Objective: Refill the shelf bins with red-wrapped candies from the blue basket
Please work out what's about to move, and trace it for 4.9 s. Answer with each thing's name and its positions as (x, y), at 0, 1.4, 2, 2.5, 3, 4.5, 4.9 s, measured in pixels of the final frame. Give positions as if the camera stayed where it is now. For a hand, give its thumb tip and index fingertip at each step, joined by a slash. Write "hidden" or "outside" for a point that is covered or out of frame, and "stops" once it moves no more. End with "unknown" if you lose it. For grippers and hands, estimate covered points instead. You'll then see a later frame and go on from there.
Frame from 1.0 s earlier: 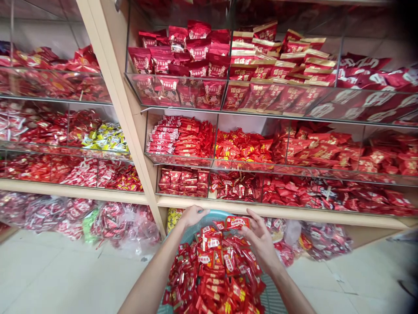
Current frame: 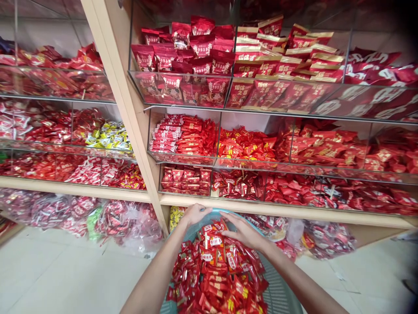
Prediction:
blue plastic basket of red candies: (225, 269) hidden (223, 267) (222, 255) (215, 229) (223, 269) (228, 277)
red candy packet with white label: hidden hidden hidden hidden hidden (227, 215) (226, 234)
right hand: (223, 233)/(218, 212) (229, 212)/(227, 223) (224, 219)/(224, 232) (229, 200)/(229, 204) (214, 174)/(210, 172) (236, 212)/(235, 213) (228, 221)/(225, 221)

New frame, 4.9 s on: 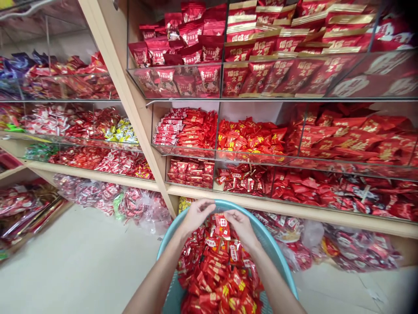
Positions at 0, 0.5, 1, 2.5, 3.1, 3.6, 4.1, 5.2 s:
blue plastic basket of red candies: (223, 263) (223, 263) (223, 263) (221, 248) (221, 255) stops
red candy packet with white label: (222, 225) (206, 213) (211, 219) hidden hidden hidden hidden hidden
red candy packet with white label: hidden hidden hidden hidden (237, 186) (232, 208) (219, 210) (216, 217)
left hand: (214, 206)/(215, 204) (200, 210)/(200, 216) (205, 214)/(203, 219) (186, 209)/(187, 207) stops
right hand: (224, 213)/(223, 214) (234, 223)/(232, 222) (237, 227)/(235, 224) (234, 173)/(230, 174) (247, 187)/(247, 189) (239, 200)/(238, 204) (213, 200)/(213, 205) (218, 222)/(215, 213)

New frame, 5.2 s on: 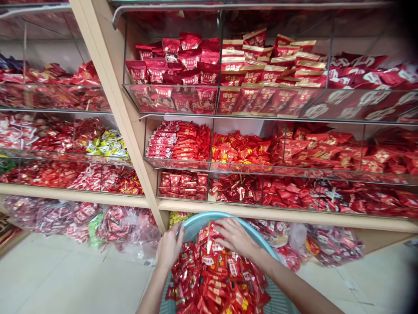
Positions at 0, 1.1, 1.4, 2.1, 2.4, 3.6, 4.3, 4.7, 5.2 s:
blue plastic basket of red candies: (221, 270) (220, 254) (223, 259) (222, 276) (221, 278) (221, 276) (221, 274) (223, 270) (219, 263)
red candy packet with white label: hidden hidden hidden (239, 215) (240, 224) (230, 222) (228, 225) stops

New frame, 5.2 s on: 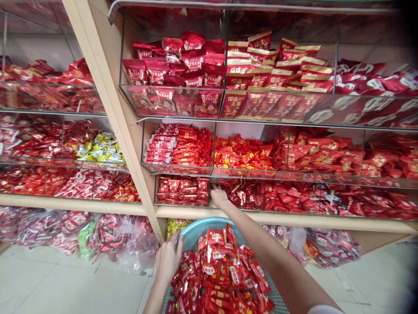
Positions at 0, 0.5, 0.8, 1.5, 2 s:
blue plastic basket of red candies: (223, 275) (223, 274) (226, 278) (232, 309) (232, 309)
red candy packet with gold edges: hidden hidden (230, 208) outside outside
left hand: (180, 236)/(181, 232) (180, 237)/(181, 232) (181, 237)/(181, 232) (238, 293)/(236, 275) outside/(231, 293)
right hand: (212, 197)/(208, 192) (220, 184)/(218, 184) (239, 205)/(239, 204) (239, 298)/(226, 280) (235, 310)/(224, 285)

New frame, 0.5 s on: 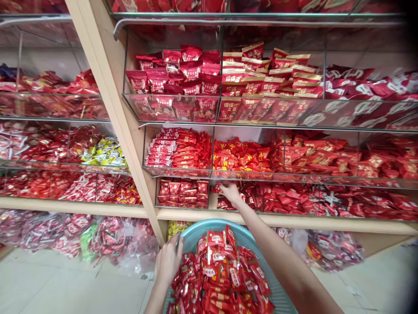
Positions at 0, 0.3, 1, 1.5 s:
blue plastic basket of red candies: (223, 276) (226, 280) (231, 309) (231, 309)
red candy packet with gold edges: hidden (229, 209) outside outside
left hand: (181, 239)/(181, 234) (181, 239)/(181, 234) (237, 293)/(236, 276) outside/(231, 294)
right hand: (220, 187)/(217, 186) (238, 207)/(238, 206) (238, 298)/(225, 281) (234, 310)/(224, 286)

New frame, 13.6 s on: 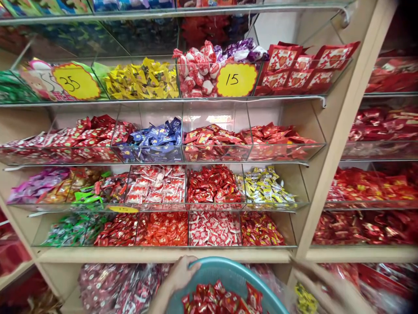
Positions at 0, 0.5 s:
blue plastic basket of red candies: (223, 295) outside

